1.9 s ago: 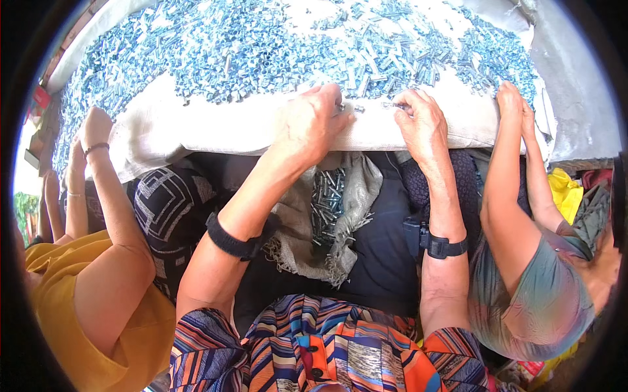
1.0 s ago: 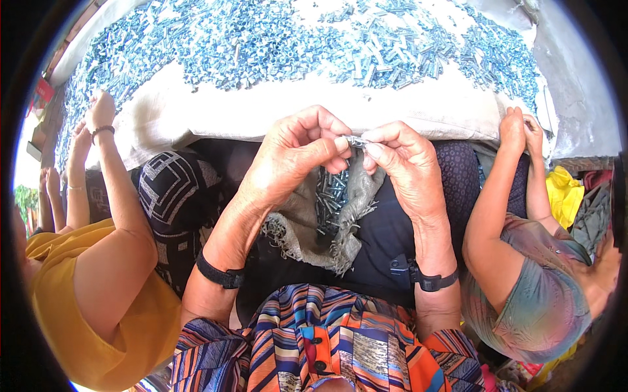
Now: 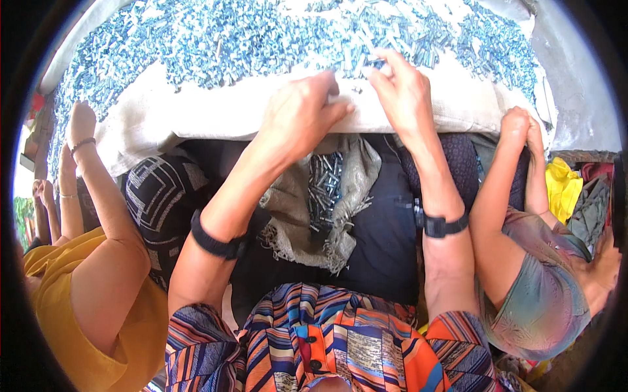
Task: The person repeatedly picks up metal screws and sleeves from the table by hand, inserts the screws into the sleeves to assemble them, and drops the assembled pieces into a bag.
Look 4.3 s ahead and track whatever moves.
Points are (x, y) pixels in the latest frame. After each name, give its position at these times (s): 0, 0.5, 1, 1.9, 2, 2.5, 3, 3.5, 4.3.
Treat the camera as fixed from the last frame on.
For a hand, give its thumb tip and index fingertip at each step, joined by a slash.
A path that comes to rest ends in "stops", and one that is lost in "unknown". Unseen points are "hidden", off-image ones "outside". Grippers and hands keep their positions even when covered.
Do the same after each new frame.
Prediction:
metal screw: (374, 64) (366, 71) (341, 125) (335, 155) (335, 158) (330, 180) (327, 185) hidden hidden
short metal sleeve: hidden (351, 76) (327, 124) (325, 155) (325, 159) (324, 180) (318, 191) hidden hidden
metal screw: hidden hidden hidden hidden hidden hidden hidden (323, 53) (367, 107)
left hand: (346, 105)/(330, 95) (349, 89)/(345, 81) (318, 124)/(321, 120) (314, 156)/(319, 153) (315, 161)/(320, 158) (320, 188)/(314, 181) (311, 164)/(307, 160) (317, 71)/(304, 66) (294, 66)/(288, 62)
right hand: (373, 73)/(376, 57) (373, 73)/(382, 69) (361, 121)/(358, 118) (356, 148)/(353, 151) (357, 149)/(353, 153) (345, 170)/(345, 177) (344, 166)/(341, 177) (330, 55)/(326, 44) (373, 104)/(369, 92)

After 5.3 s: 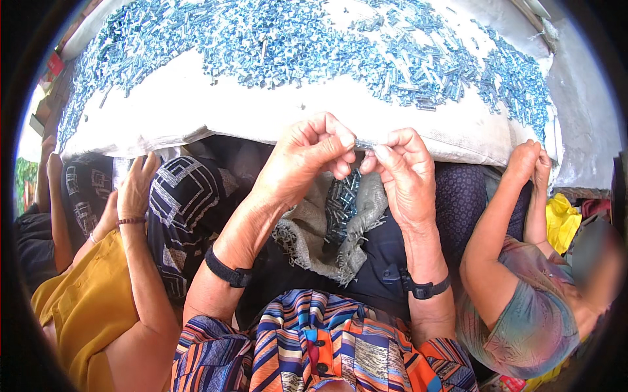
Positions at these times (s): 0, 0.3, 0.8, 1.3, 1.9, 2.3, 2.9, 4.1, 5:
metal screw: (365, 145) (369, 172) hidden hidden hidden hidden hidden hidden hidden
short metal sleeve: (355, 144) (364, 170) hidden hidden hidden hidden hidden hidden hidden
metal screw: hidden hidden hidden (399, 83) (367, 138) (378, 142) (378, 166) hidden hidden
short metal sleeve: hidden hidden hidden hidden (360, 132) (367, 139) (373, 165) hidden hidden
metal screw: hidden hidden hidden hidden hidden hidden hidden (397, 90) (373, 142)
short metal sleeve: hidden hidden hidden hidden hidden hidden hidden (357, 86) (364, 138)
left hand: (348, 136)/(348, 141) (355, 157)/(354, 162) (299, 105)/(291, 96) (298, 108)/(291, 104) (355, 129)/(358, 130) (358, 135)/(361, 132) (369, 161)/(366, 162) (360, 88)/(353, 89) (359, 133)/(361, 135)
right hand: (384, 146)/(385, 146) (382, 169)/(379, 171) (410, 92)/(412, 82) (397, 89)/(400, 78) (365, 145)/(360, 120) (394, 140)/(391, 136) (392, 163)/(385, 165) (387, 90)/(396, 87) (385, 146)/(382, 141)

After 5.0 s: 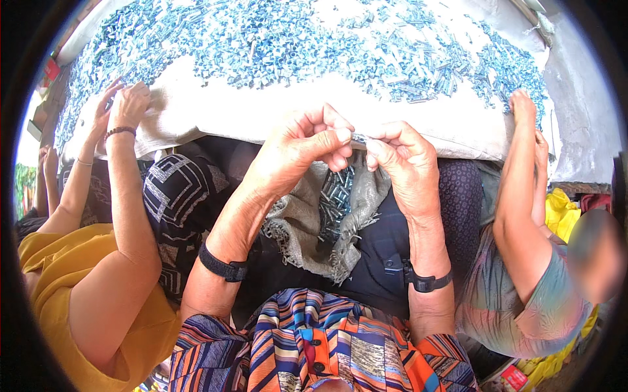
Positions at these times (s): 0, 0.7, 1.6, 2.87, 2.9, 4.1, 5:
metal screw: (361, 138) (359, 173) hidden hidden hidden hidden hidden
short metal sleeve: (351, 135) (354, 172) hidden hidden hidden hidden hidden
metal screw: hidden hidden hidden (359, 131) (359, 132) (362, 148) (361, 174)
short metal sleeve: hidden hidden hidden (348, 130) (347, 130) (354, 148) (355, 175)
left hand: (346, 130)/(348, 132) (347, 166)/(351, 163) (347, 85)/(343, 80) (337, 128)/(341, 125) (337, 128)/(341, 126) (346, 152)/(345, 150) (352, 178)/(350, 170)
right hand: (373, 142)/(370, 137) (371, 171)/(363, 172) (392, 73)/(398, 67) (382, 131)/(378, 127) (381, 133)/(378, 128) (380, 146)/(378, 148) (378, 165)/(371, 173)

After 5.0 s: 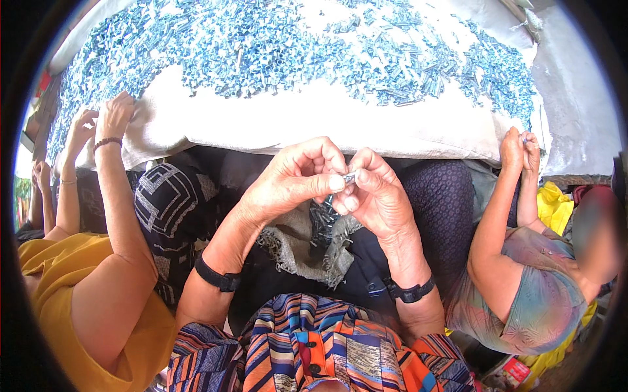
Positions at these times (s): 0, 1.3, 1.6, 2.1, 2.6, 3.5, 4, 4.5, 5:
metal screw: hidden (343, 128) (360, 141) (358, 138) (356, 153) hidden hidden hidden hidden
short metal sleeve: hidden (339, 112) (338, 121) (350, 137) (351, 152) hidden hidden hidden hidden
metal screw: hidden hidden hidden hidden hidden (401, 91) (389, 118) (343, 138) (365, 132)
short metal sleeve: hidden hidden hidden hidden hidden hidden hidden (340, 115) (355, 132)
left hand: (343, 182)/(340, 174) (337, 108)/(335, 114) (335, 115)/(339, 118) (340, 127)/(342, 131) (339, 140)/(340, 145) (351, 100)/(348, 92) (347, 93)/(337, 87) (335, 111)/(337, 118) (344, 129)/(349, 125)
right hand: (368, 169)/(361, 176) (348, 137)/(349, 122) (373, 133)/(366, 130) (377, 135)/(374, 135) (373, 151)/(371, 153) (395, 94)/(401, 88) (392, 117)/(392, 112) (349, 150)/(347, 121) (385, 128)/(383, 127)

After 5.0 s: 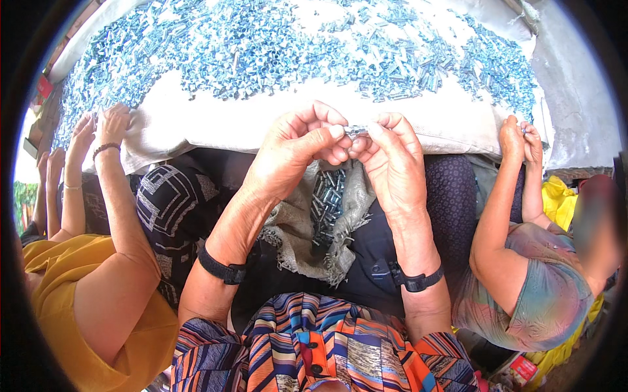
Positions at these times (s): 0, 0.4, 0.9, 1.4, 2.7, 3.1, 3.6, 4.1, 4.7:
metal screw: (359, 130) (357, 141) (348, 147) (346, 153) hidden hidden hidden hidden hidden
short metal sleeve: (348, 130) (348, 141) (338, 148) (338, 155) hidden hidden hidden hidden hidden
metal screw: hidden hidden hidden hidden (399, 78) (401, 102) (370, 127) (343, 145) (336, 185)
short metal sleeve: hidden hidden hidden hidden hidden hidden (342, 100) (330, 144) (330, 183)
left hand: (337, 127)/(343, 123) (341, 139)/(341, 138) (327, 146)/(331, 145) (332, 158)/(329, 158) (350, 87)/(353, 78) (346, 85)/(342, 79) (339, 105)/(339, 102) (328, 145)/(328, 141) (330, 195)/(319, 179)
right hand: (379, 125)/(377, 125) (379, 135)/(375, 136) (369, 143)/(362, 145) (366, 149)/(362, 151) (396, 84)/(397, 75) (401, 109)/(399, 106) (380, 134)/(374, 130) (353, 153)/(347, 147) (343, 189)/(336, 188)

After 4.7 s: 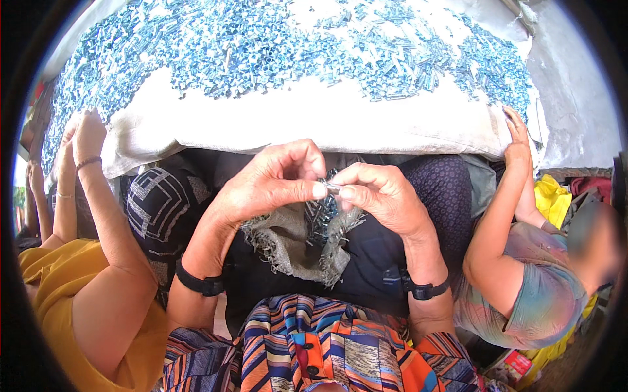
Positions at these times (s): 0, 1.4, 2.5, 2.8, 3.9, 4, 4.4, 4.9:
metal screw: hidden (372, 114) (328, 177) (338, 177) hidden hidden hidden hidden
short metal sleeve: hidden (342, 97) (323, 181) (332, 181) hidden hidden hidden hidden
metal screw: hidden hidden hidden hidden (355, 59) (347, 74) (330, 116) (336, 144)
short metal sleeve: hidden hidden hidden hidden (298, 87) (296, 87) (308, 110) (320, 129)
left hand: (328, 198)/(316, 182) (336, 96)/(341, 83) (322, 192)/(316, 176) (329, 194)/(327, 178) (292, 96)/(286, 92) (296, 91)/(290, 91) (300, 108)/(305, 107) (311, 127)/(314, 123)
right hand: (341, 192)/(333, 190) (386, 119)/(382, 114) (345, 158)/(338, 168) (350, 164)/(340, 174) (358, 64)/(359, 58) (348, 78)/(348, 72) (338, 119)/(331, 102) (337, 145)/(331, 127)

